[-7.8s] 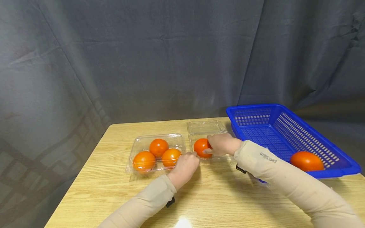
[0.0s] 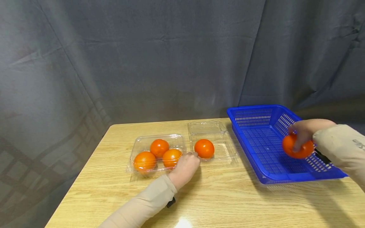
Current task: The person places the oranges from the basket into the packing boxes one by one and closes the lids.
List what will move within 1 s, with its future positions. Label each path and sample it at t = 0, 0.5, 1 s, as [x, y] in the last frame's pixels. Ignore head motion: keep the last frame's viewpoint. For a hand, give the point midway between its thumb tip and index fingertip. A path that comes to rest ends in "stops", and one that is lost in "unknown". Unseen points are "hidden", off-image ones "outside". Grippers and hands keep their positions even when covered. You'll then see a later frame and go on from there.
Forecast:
orange: [298, 146] [295, 143] [291, 139]
right hand: [299, 146] [295, 143] [290, 140]

